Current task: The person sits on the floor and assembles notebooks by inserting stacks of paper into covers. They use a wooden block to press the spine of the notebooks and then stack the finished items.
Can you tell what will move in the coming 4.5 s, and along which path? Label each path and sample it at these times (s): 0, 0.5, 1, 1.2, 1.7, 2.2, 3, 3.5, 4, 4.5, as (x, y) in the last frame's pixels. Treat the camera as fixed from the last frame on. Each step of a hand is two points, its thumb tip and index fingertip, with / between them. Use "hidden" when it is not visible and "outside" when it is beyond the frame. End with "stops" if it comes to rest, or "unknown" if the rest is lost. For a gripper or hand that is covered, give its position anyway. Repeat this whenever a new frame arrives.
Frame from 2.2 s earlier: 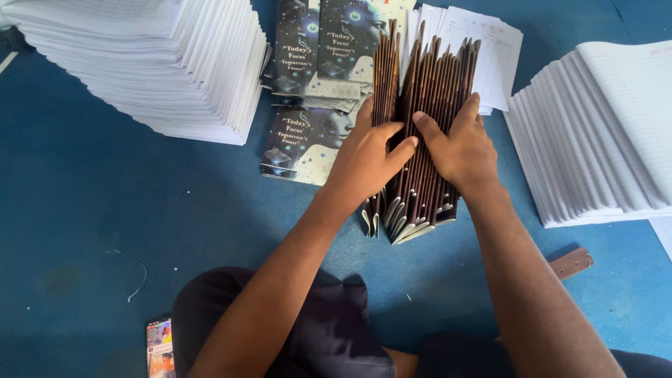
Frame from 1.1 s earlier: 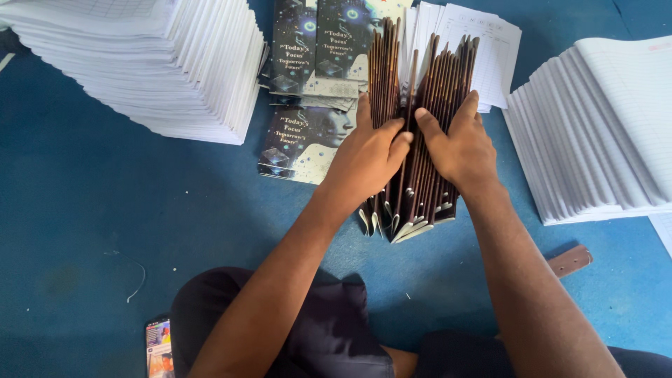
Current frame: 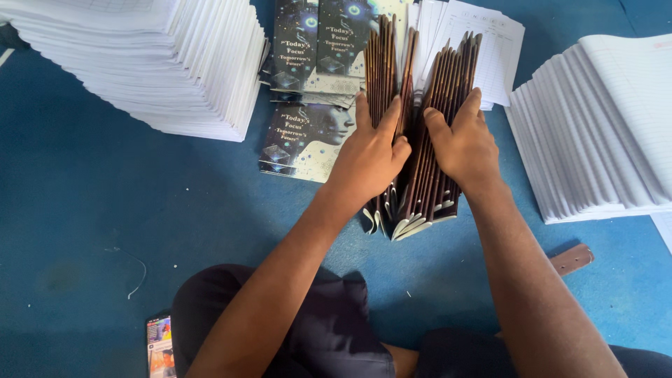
left hand: (405, 138)/(394, 92) (413, 136)/(398, 130) (421, 148)/(397, 131) (423, 147)/(398, 130) (421, 150)/(396, 135) (409, 139)/(414, 124) (416, 150)/(429, 110) (445, 166)/(421, 133) (439, 161)/(423, 133) (430, 158)/(428, 106)
right hand: (430, 113)/(485, 93) (431, 112)/(484, 93) (435, 109)/(485, 93) (437, 110)/(485, 92) (435, 110)/(483, 93) (439, 110)/(482, 94) (457, 113)/(479, 91) (452, 116)/(483, 95) (458, 116)/(480, 95) (460, 120)/(480, 99)

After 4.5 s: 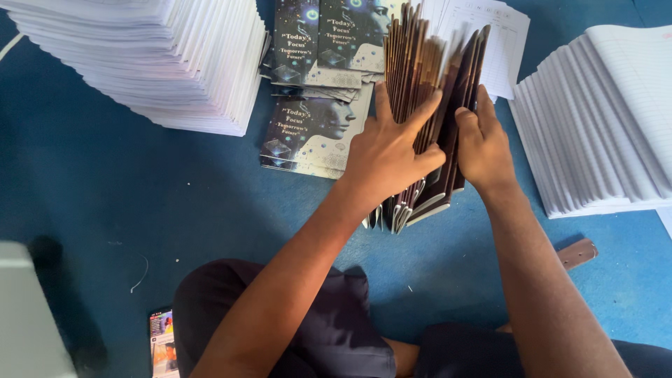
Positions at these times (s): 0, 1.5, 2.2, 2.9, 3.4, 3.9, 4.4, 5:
stack of brown notebooks: (426, 126) (444, 119) (444, 121) (468, 117) (493, 106) (474, 123) (491, 118) (485, 130)
left hand: (434, 151)/(433, 99) (471, 167)/(468, 107) (477, 141)/(397, 77) (435, 121)/(437, 73) (404, 148)/(395, 93) (411, 174)/(377, 93) (423, 152)/(402, 110) (433, 192)/(391, 96)
right hand: (466, 112)/(486, 91) (477, 106)/(476, 89) (473, 106)/(462, 98) (511, 139)/(479, 125) (505, 138)/(527, 104) (495, 170)/(501, 136) (511, 157)/(515, 131) (507, 170)/(515, 130)

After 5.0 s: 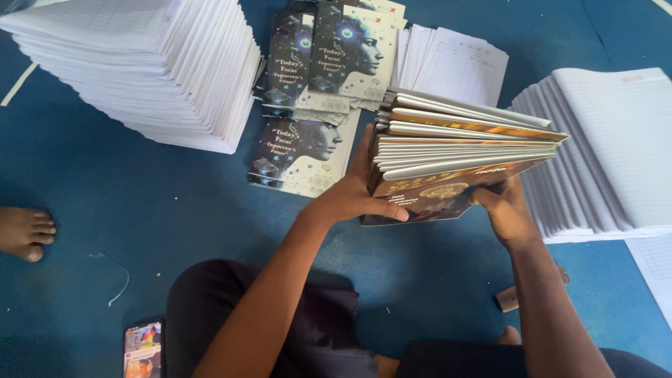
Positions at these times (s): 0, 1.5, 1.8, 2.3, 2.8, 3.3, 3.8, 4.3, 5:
stack of brown notebooks: (454, 160) (451, 155) (449, 159) (447, 163) (445, 154) (451, 148) (452, 146) (418, 177) (408, 194)
left hand: (403, 216)/(369, 126) (399, 196)/(379, 137) (396, 203)/(375, 133) (396, 193)/(377, 148) (395, 182)/(378, 146) (392, 186)/(373, 127) (398, 172)/(379, 150) (395, 163)/(365, 173) (392, 179)/(362, 186)
right hand: (476, 196)/(484, 160) (542, 159)/(560, 108) (396, 169)/(437, 75) (379, 181)/(389, 97) (483, 173)/(506, 126) (479, 186)/(480, 151) (455, 185)/(463, 161) (446, 184)/(450, 179) (429, 198)/(459, 176)

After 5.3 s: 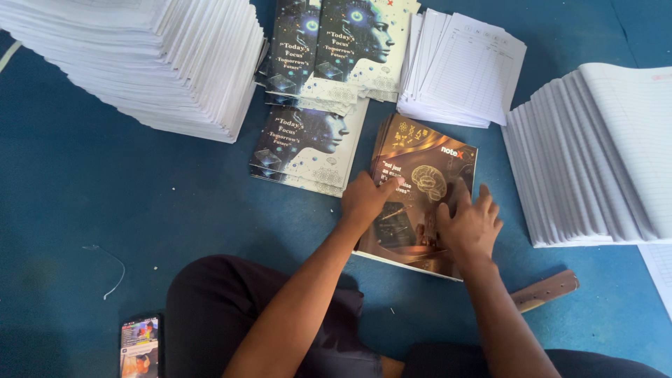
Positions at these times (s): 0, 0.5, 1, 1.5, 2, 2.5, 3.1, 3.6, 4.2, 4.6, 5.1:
stack of brown notebooks: (419, 197) (418, 196) (416, 200) (415, 202) (422, 206) (427, 212) (426, 207) (427, 203) (425, 202) (419, 201) (420, 199)
left hand: (403, 181)/(371, 185) (402, 184)/(361, 153) (416, 171)/(396, 128) (422, 179)/(390, 131) (424, 183)/(387, 128) (411, 174)/(374, 125) (386, 199)/(351, 174) (377, 198)/(360, 185) (378, 201)/(360, 182) (376, 207)/(372, 181) (379, 203)/(378, 184)
right hand: (444, 210)/(464, 182) (426, 205)/(438, 177) (425, 207)/(435, 180) (426, 204)/(436, 179) (389, 109)/(387, 114) (373, 121)/(383, 127) (372, 119)/(381, 125) (370, 112)/(381, 107) (334, 171)/(373, 135) (341, 152)/(365, 125) (443, 212)/(480, 191)

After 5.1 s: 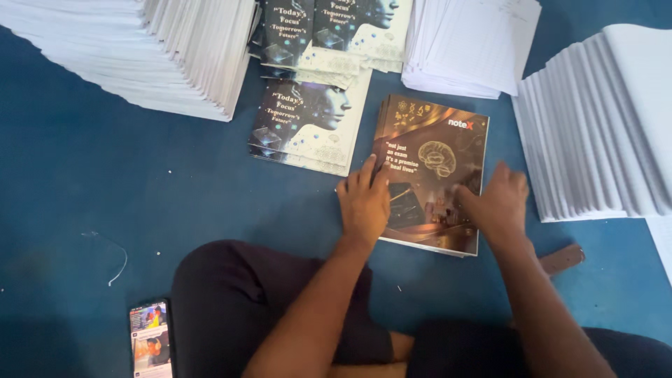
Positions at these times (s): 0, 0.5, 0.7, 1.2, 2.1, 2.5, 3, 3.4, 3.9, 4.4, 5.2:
bunch of blue and white face-print notebooks: (336, 23) (336, 23) (336, 23) (336, 23) outside outside outside outside outside (324, 1) (284, 7)
left hand: (387, 183)/(386, 161) (389, 180)/(374, 170) (400, 178)/(378, 176) (398, 176)/(376, 174) (324, 3)/(263, 1) (332, 10)/outside (315, 20)/(263, 7) (306, 1)/outside outside (291, 4)/(277, 1) outside
right hand: (454, 191)/(494, 166) (459, 210)/(472, 212) (463, 206)/(475, 213) (459, 204)/(479, 201) (425, 155)/(437, 138) (423, 154)/(436, 140) (424, 154)/(438, 141) (425, 157)/(438, 144) (420, 157)/(434, 144) (425, 157)/(440, 142) (421, 161)/(435, 144)

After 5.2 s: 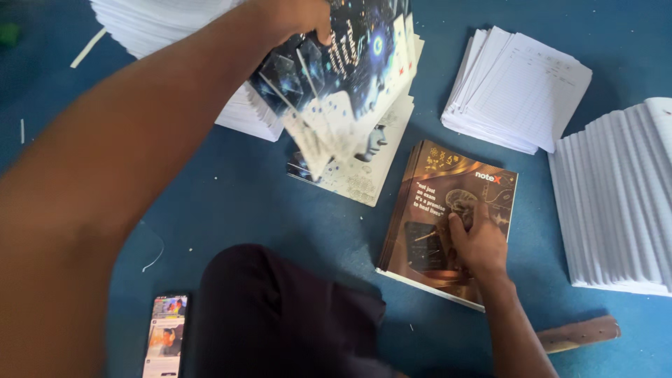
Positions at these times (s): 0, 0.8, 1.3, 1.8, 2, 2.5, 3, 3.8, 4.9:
stack of brown notebooks: (452, 224) (452, 224) (452, 224) (452, 224) (452, 224) (452, 224) (436, 219) (412, 212) (404, 205)
bunch of blue and white face-print notebooks: (341, 68) (355, 103) (357, 105) (367, 101) (376, 105) (349, 102) (496, 184) (491, 218) (502, 209)
left hand: (329, 41)/(313, 31) (334, 117)/(314, 91) (373, 127)/(309, 53) (381, 118)/(337, 70) (386, 109)/(356, 77) (350, 63)/(340, 51) (459, 167)/(459, 153) (421, 199)/(399, 192) (385, 204)/(380, 204)
right hand: (453, 215)/(468, 201) (454, 213)/(469, 197) (456, 213)/(469, 199) (455, 212)/(469, 198) (456, 212)/(469, 199) (456, 212)/(467, 199) (610, 209)/(518, 192) (526, 243)/(517, 233) (537, 240)/(520, 236)

